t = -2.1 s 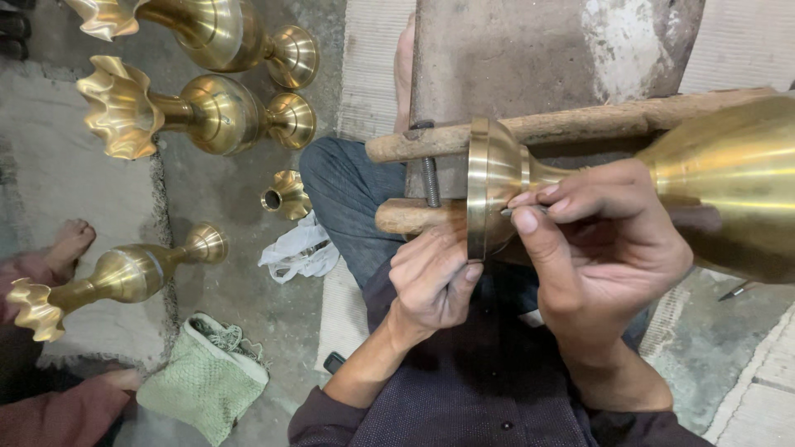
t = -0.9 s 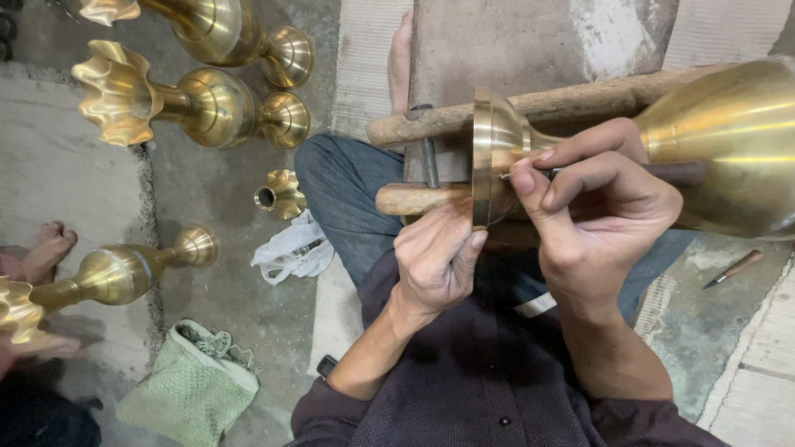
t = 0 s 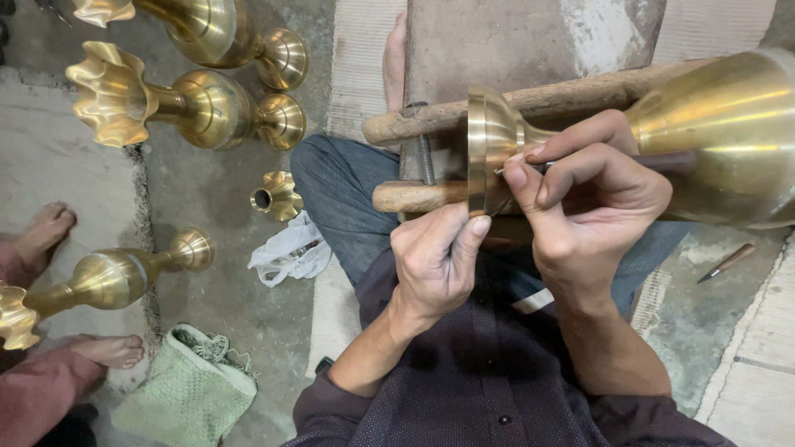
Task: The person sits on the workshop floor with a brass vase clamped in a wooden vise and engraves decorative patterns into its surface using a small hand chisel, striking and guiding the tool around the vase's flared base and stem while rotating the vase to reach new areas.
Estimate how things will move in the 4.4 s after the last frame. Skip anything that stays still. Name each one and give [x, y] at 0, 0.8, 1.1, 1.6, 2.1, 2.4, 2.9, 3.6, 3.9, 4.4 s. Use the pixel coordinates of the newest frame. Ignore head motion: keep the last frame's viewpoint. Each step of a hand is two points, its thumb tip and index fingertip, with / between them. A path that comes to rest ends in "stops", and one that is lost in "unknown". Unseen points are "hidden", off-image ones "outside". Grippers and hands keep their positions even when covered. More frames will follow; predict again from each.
left hand: [484, 213]/[481, 211] [478, 215]/[478, 210] [477, 207]/[470, 218] [484, 216]/[466, 228] [481, 198]/[471, 211] [477, 212]/[474, 201] [475, 210]/[468, 208] [482, 213]/[476, 206] [481, 211]/[470, 216] [477, 205]/[471, 203]

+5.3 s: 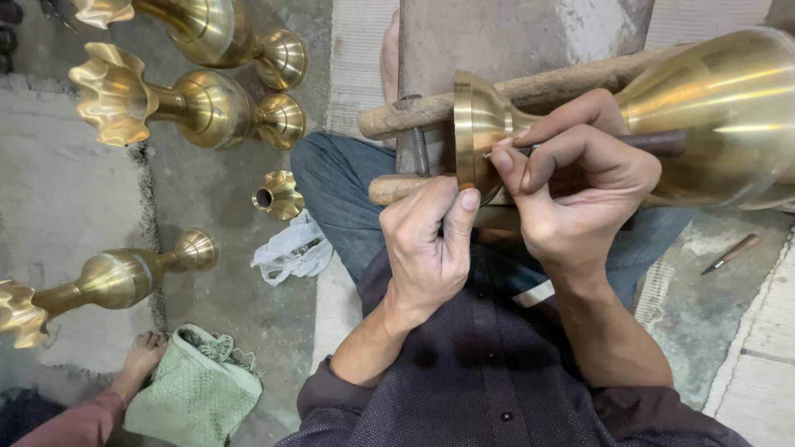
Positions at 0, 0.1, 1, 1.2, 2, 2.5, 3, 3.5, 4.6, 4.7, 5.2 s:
left hand: [473, 190]/[462, 205] [474, 185]/[455, 209] [476, 199]/[465, 210] [475, 189]/[466, 200] [477, 197]/[457, 220] [479, 204]/[469, 194] [484, 201]/[465, 214] [479, 206]/[469, 191] [468, 203]/[463, 195] [472, 210]/[466, 202] [471, 202]/[458, 211]

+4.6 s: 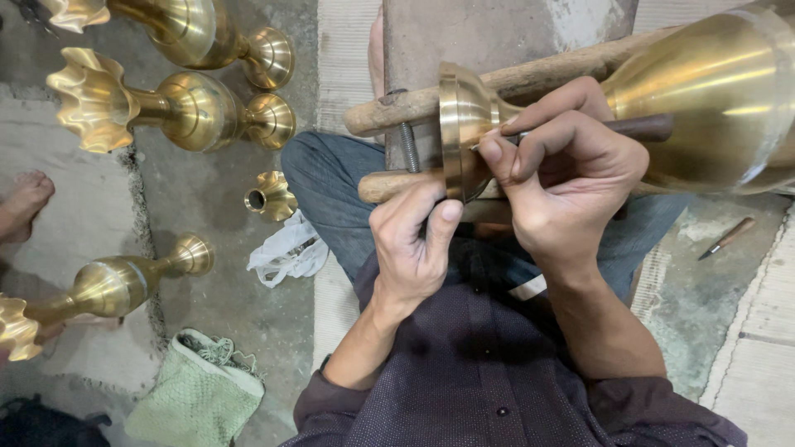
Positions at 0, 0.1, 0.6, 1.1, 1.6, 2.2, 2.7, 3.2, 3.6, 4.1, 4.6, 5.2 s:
large brass vase: [650, 98] [650, 99] [648, 100] [650, 98] [651, 101] [649, 100] [662, 100] [654, 101] [646, 104] [630, 111] [641, 108] [642, 106]
small engraving chisel: [569, 137] [568, 136] [570, 142] [569, 135] [574, 142] [615, 165] [594, 143] [585, 145] [581, 149] [613, 187] [577, 152] [578, 148]
left hand: [459, 198]/[455, 190] [464, 205]/[458, 196] [463, 197]/[450, 206] [469, 197]/[458, 195] [469, 188]/[444, 216] [452, 195]/[445, 184] [468, 199]/[454, 209] [466, 204]/[460, 197] [461, 206]/[453, 203] [450, 212]/[442, 214] [455, 208]/[445, 208] [457, 207]/[444, 209]
right hand: [486, 135]/[515, 167] [483, 135]/[511, 167] [480, 143]/[511, 179] [484, 135]/[512, 166] [483, 141]/[514, 178] [533, 147]/[558, 193] [517, 137]/[533, 153] [505, 135]/[524, 149] [502, 140]/[528, 160] [529, 166]/[558, 195] [499, 145]/[526, 147] [500, 136]/[530, 143]

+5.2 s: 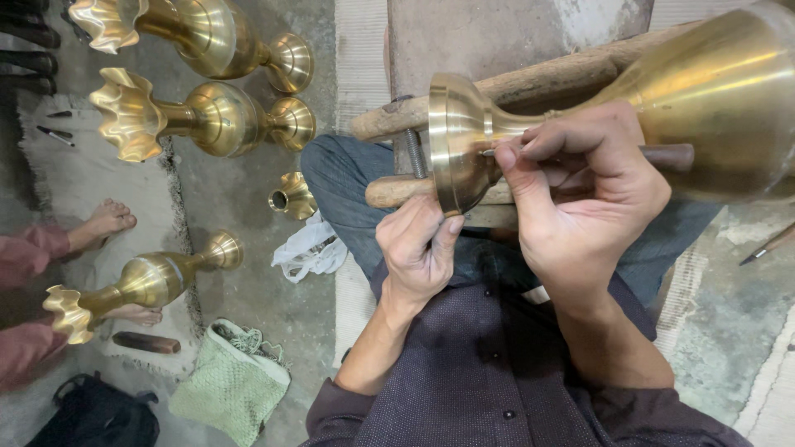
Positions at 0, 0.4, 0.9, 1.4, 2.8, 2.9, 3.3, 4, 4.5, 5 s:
left hand: [465, 211]/[453, 213] [465, 209]/[457, 204] [462, 211]/[458, 194] [462, 210]/[456, 193] [452, 204]/[447, 209] [455, 201]/[448, 207] [465, 209]/[457, 200] [456, 200]/[451, 195] [453, 212]/[450, 204] [449, 202]/[443, 193]
right hand: [504, 142]/[533, 149] [497, 143]/[536, 173] [495, 144]/[537, 178] [497, 144]/[550, 188] [495, 146]/[554, 194] [493, 144]/[553, 192] [497, 143]/[552, 192] [495, 151]/[554, 201] [492, 150]/[550, 204] [492, 157]/[552, 210]

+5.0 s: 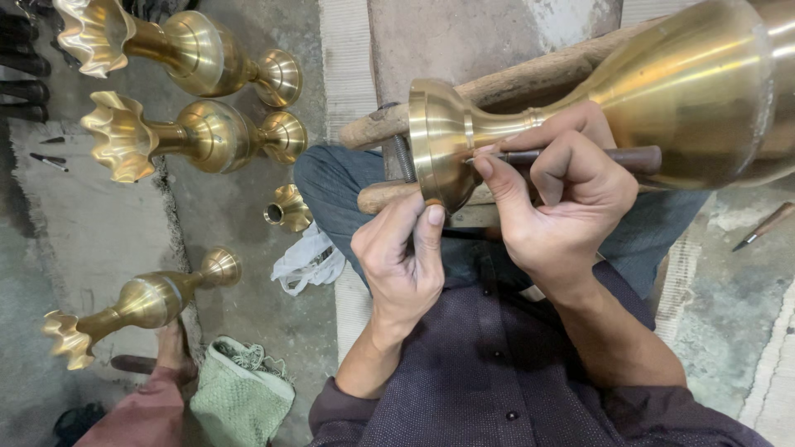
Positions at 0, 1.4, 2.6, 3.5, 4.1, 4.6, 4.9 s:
left hand: [440, 204]/[434, 196] [453, 217]/[442, 203] [459, 210]/[443, 215] [461, 207]/[441, 213] [442, 191]/[439, 190] [453, 207]/[444, 198] [438, 192]/[433, 188]

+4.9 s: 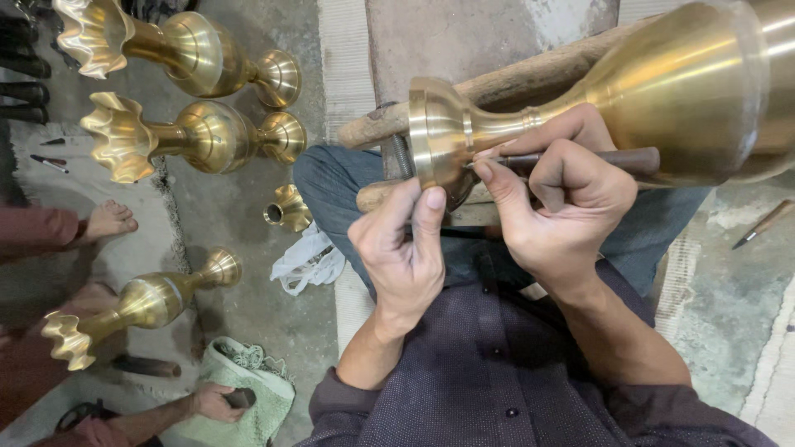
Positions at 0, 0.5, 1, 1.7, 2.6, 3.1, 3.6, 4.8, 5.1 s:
large brass vase: [635, 97] [636, 97] [636, 97] [630, 98] [621, 111] [625, 104] [614, 117] [625, 105] [628, 106]
small engraving chisel: [560, 163] [561, 156] [562, 161] [556, 164] [522, 215] [592, 234] [600, 264] [556, 157] [554, 159]
left hand: [436, 190]/[432, 187] [452, 205]/[446, 195] [439, 185]/[430, 211] [440, 199]/[430, 217] [424, 202]/[416, 221] [432, 197]/[422, 217] [429, 226]/[420, 223] [444, 216]/[438, 216] [450, 216]/[437, 215]
right hand: [476, 160]/[545, 213] [479, 157]/[541, 204] [475, 159]/[543, 214] [472, 163]/[541, 211] [478, 248]/[465, 159] [522, 246]/[526, 226] [526, 270]/[534, 265] [483, 159]/[505, 146] [486, 161]/[509, 157]

